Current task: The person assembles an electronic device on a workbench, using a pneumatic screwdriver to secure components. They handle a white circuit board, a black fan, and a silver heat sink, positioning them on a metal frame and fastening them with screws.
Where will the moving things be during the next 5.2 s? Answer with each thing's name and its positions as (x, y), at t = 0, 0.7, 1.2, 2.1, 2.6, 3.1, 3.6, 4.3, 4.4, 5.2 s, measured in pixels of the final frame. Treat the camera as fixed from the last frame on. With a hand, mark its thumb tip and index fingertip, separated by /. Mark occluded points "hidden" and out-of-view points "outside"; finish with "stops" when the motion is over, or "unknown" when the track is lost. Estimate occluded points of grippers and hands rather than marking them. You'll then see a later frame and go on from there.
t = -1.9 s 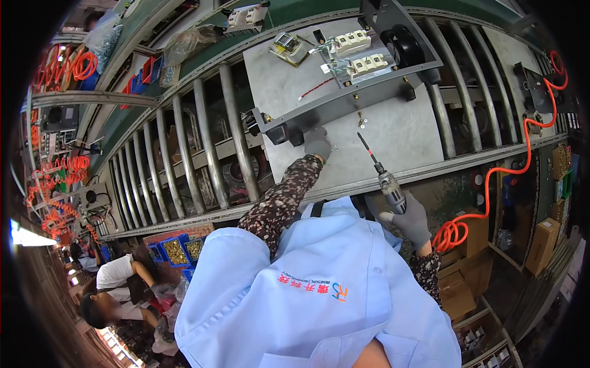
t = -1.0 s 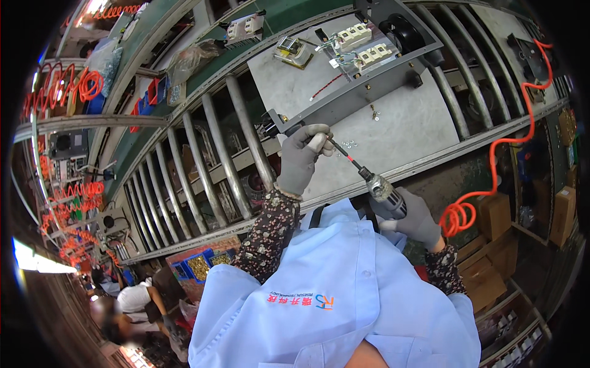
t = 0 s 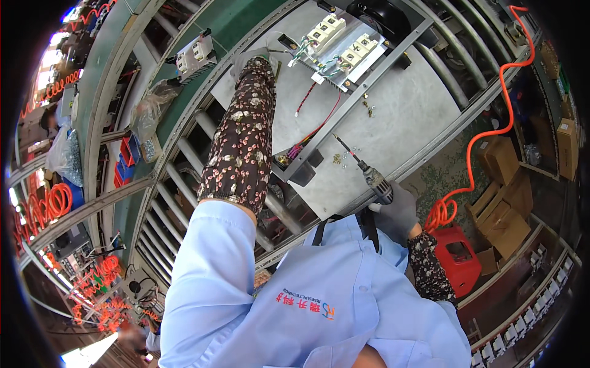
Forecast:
pneumatic screwdriver: (378, 184) (385, 187) (395, 192) (388, 195) (392, 189) (393, 181) (387, 184) (392, 189) (393, 190) (398, 200)
transformer coil: (271, 66) (270, 101) (290, 98) (271, 82) (271, 82) (271, 82) (274, 82) (315, 119) (316, 120) (313, 140)
left hand: (266, 48)/(243, 60) (252, 95)/(263, 86) (298, 88)/(295, 72) (308, 124)/(300, 129) (251, 157)/(248, 151) (244, 91)/(218, 88) (281, 74)/(260, 87) (290, 100)/(301, 108) (294, 101)/(304, 111) (299, 125)/(306, 126)
right hand: (371, 206)/(384, 188) (375, 212)/(389, 192) (384, 216)/(400, 194) (379, 210)/(391, 187) (381, 206)/(394, 184) (384, 206)/(396, 187) (380, 208)/(392, 187) (384, 214)/(396, 191) (384, 214)/(396, 192) (387, 221)/(395, 197)

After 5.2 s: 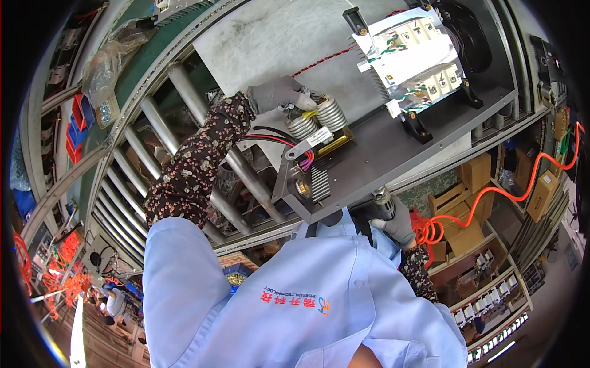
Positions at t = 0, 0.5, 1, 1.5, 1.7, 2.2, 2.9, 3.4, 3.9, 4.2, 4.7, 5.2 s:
pneumatic screwdriver: (384, 204) (382, 201) (377, 191) (376, 183) (376, 181) (377, 187) (378, 202) (377, 202) (377, 202) (378, 201) (400, 201) (434, 152)
transformer coil: (319, 126) (323, 127) (321, 125) (320, 118) (320, 118) (320, 118) (304, 106) (304, 106) (303, 105) (305, 104) (323, 124) (322, 119)
left hand: (309, 107)/(311, 105) (320, 104)/(313, 111) (301, 98)/(293, 85) (337, 188)/(337, 177) (345, 169)/(347, 158) (357, 203)/(356, 195) (350, 132)/(347, 132) (345, 135)/(345, 136) (343, 137)/(346, 140) (344, 136)/(346, 138) (317, 100)/(302, 81) (323, 102)/(299, 100)
right hand: (371, 223)/(381, 198) (369, 220)/(381, 195) (364, 211)/(377, 190) (363, 205)/(375, 186) (363, 203)/(374, 186) (365, 209)/(376, 191) (365, 222)/(375, 197) (365, 224)/(373, 196) (367, 225)/(371, 200) (369, 227)/(373, 195) (394, 220)/(401, 196) (443, 162)/(439, 144)

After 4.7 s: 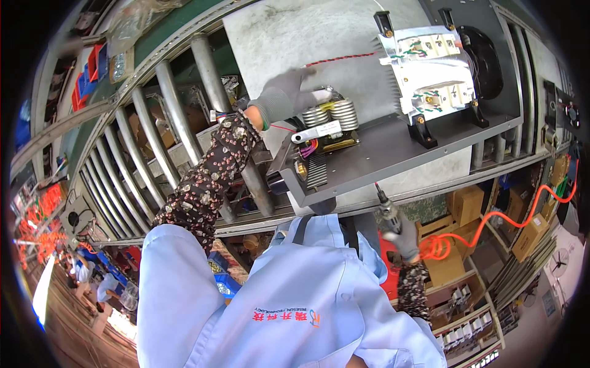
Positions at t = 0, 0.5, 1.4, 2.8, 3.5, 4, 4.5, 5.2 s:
pneumatic screwdriver: (390, 216) (431, 175) (457, 168) (457, 168) (457, 168) (457, 168) hidden hidden
transformer coil: (330, 123) (329, 119) (344, 121) (324, 127) (332, 127) (331, 125) stops
metal chassis with fan and heat sink: (418, 124) (418, 124) (427, 119) (432, 120) (426, 123) stops
left hand: (330, 97)/(319, 78) (335, 102)/(311, 96) (344, 93)/(320, 102) (330, 94)/(302, 109) (335, 97)/(306, 111) (330, 95)/(301, 109) (318, 119)/(321, 117) (336, 186)/(316, 155)
right hand: (381, 234)/(392, 212) (438, 187)/(437, 167) (392, 167)/(391, 159) (369, 178)/(372, 175) (374, 178)/(375, 173) (371, 180)/(373, 173) (316, 133)/(328, 109) (345, 150)/(330, 134)

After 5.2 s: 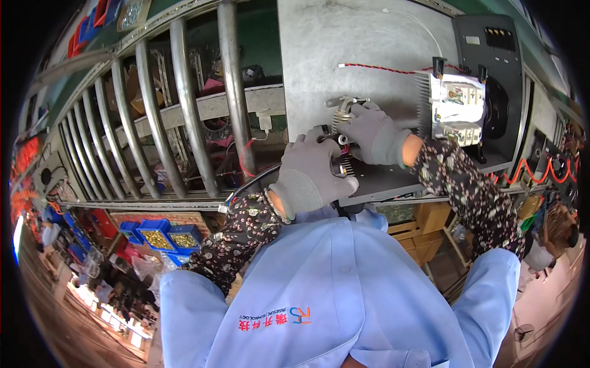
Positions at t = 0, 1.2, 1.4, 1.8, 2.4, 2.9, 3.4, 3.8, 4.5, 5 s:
pneumatic screwdriver: hidden hidden hidden hidden (433, 194) (413, 181) (418, 210) (410, 210) (356, 186) (357, 185)
transformer coil: (346, 121) (346, 140) (348, 143) (345, 143) (369, 139) (369, 139) (369, 139) (369, 139) hidden hidden
left hand: (347, 184)/(331, 151) (353, 90)/(344, 91) (351, 96)/(340, 97) (352, 101)/(336, 99) (334, 91)/(318, 74) (367, 219)/(364, 210) (400, 241)/(399, 227) (383, 243)/(378, 237) (347, 110)/(356, 97) unknown
right hand: (354, 150)/(342, 132) (334, 135)/(331, 128) (318, 114)/(300, 88) (319, 97)/(316, 92) (422, 194)/(422, 183) (412, 192)/(415, 181) (436, 206)/(408, 207) (417, 210)/(396, 205) (340, 204)/(358, 180) (340, 203)/(355, 180)

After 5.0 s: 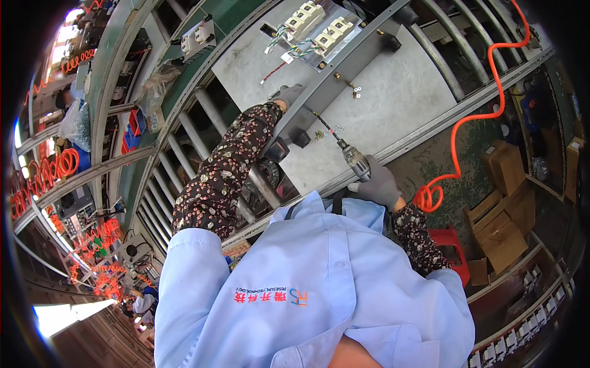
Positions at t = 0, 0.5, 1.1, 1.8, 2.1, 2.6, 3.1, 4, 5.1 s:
pneumatic screwdriver: (356, 162) (352, 164) (353, 161) (355, 158) (362, 164) (363, 166) (358, 162) (374, 163) (424, 143)
right hand: (350, 187)/(361, 161) (345, 188)/(355, 168) (347, 186)/(355, 167) (358, 175)/(364, 168) (387, 183)/(364, 164) (388, 182)/(370, 165) (352, 185)/(365, 167) (378, 172)/(386, 166) (433, 150)/(427, 129)

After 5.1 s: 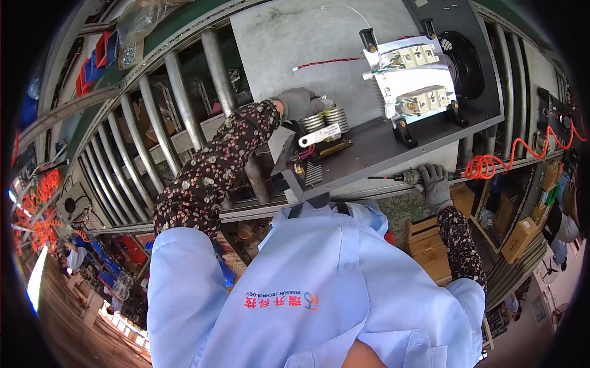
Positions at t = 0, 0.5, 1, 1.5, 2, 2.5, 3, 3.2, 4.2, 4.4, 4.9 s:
pneumatic screwdriver: (412, 177) (413, 176) (409, 178) (415, 183) (414, 181) (419, 161) (451, 197) hidden hidden hidden hidden
transformer coil: (324, 129) (324, 130) (322, 138) (325, 159) (334, 150) (337, 142) (345, 138) stops
metal chassis with fan and heat sink: (406, 124) (406, 124) (412, 129) (414, 143) (423, 138) (417, 123) (427, 28) stops
clear plastic bag: (143, 18) (143, 18) (143, 18) (143, 18) (143, 18) (143, 18) (143, 18) (154, 6) (179, 0) outside outside
left hand: (332, 106)/(314, 107) (329, 105)/(315, 110) (319, 115)/(305, 116) (307, 138)/(301, 133) (330, 127)/(301, 145) (338, 139)/(324, 136) (210, 38)/(198, 36) (166, 19)/(148, 15) (160, 27)/(165, 25) (159, 31)/(163, 29) (152, 27)/(156, 23)
right hand: (417, 185)/(421, 167) (416, 187)/(420, 167) (413, 187)/(416, 167) (411, 190)/(413, 169) (414, 188)/(413, 166) (419, 176)/(418, 153) (441, 194)/(449, 182) (406, 118)/(410, 115) (181, 14)/(185, 7) (175, 19)/(180, 8) (168, 8)/(171, 1)

